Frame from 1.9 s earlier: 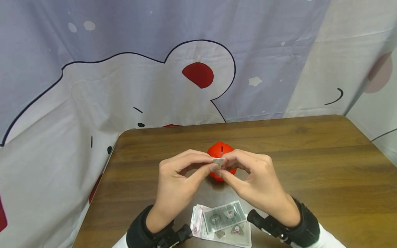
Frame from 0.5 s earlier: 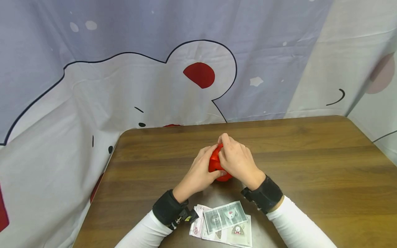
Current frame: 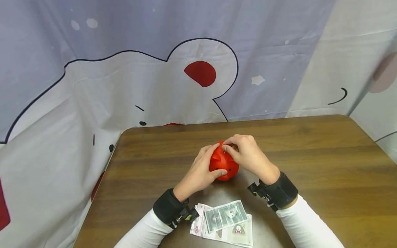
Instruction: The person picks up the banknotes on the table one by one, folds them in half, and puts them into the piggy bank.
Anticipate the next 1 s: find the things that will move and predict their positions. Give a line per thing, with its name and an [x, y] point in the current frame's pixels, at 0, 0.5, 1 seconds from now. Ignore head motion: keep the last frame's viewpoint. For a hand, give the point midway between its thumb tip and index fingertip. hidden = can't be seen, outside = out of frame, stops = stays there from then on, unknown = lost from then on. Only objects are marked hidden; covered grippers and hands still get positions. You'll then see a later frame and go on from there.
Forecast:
right hand: [221, 146] [222, 151] [224, 154]

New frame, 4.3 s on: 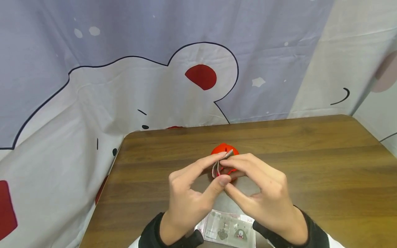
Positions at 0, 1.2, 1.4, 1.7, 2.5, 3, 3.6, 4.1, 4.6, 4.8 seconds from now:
dark green banknote: [221, 164] [224, 165] [225, 161] [221, 160] [228, 170] [223, 169] [220, 164] [218, 163] [217, 163] [226, 172]
left hand: [224, 162] [214, 161] [215, 161] [219, 164] [222, 167] [216, 165] [212, 161] [217, 166] [215, 164] [222, 169]
right hand: [219, 170] [234, 166] [234, 163] [228, 164] unknown

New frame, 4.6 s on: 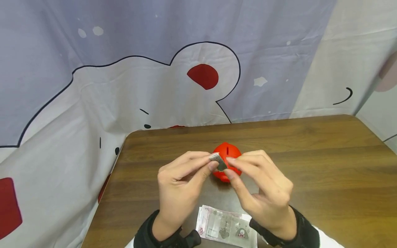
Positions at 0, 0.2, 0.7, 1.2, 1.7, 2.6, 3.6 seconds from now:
dark green banknote: [218, 162] [228, 171] [229, 171] [224, 165] [225, 152] hidden hidden
left hand: [217, 162] [223, 167] [224, 168] [221, 163] [219, 151] [224, 157] [224, 157]
right hand: [223, 165] [228, 163] [225, 164] [224, 165] [225, 153] [224, 143] [224, 142]

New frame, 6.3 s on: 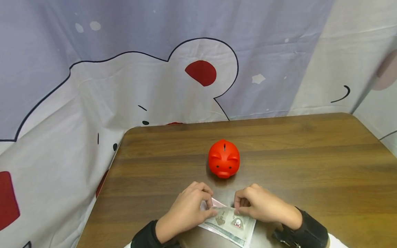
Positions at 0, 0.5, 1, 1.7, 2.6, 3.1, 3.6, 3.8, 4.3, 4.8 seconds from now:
pale green one-yuan banknote: [229, 220] [226, 194] [224, 152] [217, 148] [220, 159] [214, 154] [212, 149] [210, 147] [214, 152] [216, 159]
left hand: [211, 211] [205, 191] [201, 153] [213, 149] [214, 155] [204, 149] [200, 147] [199, 147] [211, 155] [209, 153]
right hand: [234, 211] [229, 191] [235, 148] [214, 151] [229, 146] [225, 154] [225, 154] [223, 146] [213, 152] [218, 157]

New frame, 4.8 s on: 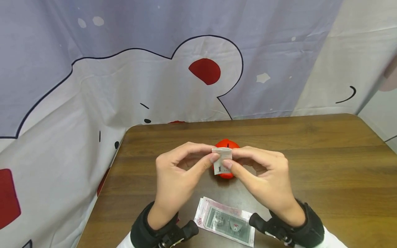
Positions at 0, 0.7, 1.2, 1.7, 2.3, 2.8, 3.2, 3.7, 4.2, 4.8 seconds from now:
pale green one-yuan banknote: [222, 161] [225, 161] [218, 155] [215, 149] [215, 144] [226, 160] [226, 159] [220, 157] [222, 151] [223, 152]
left hand: [215, 154] [216, 156] [210, 152] [207, 150] [212, 152] [221, 159] [221, 156] [216, 154] stops
right hand: [224, 158] [228, 155] [223, 160] [221, 152] [215, 154] [227, 152] [226, 152] [219, 158] [221, 159] [221, 161]

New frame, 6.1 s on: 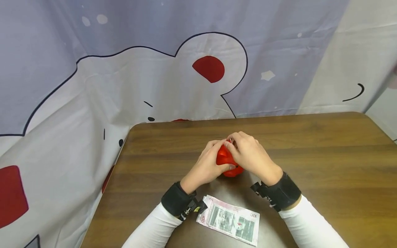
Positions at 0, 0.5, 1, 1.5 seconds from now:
right hand: [226, 141] [229, 143] [232, 152] unknown

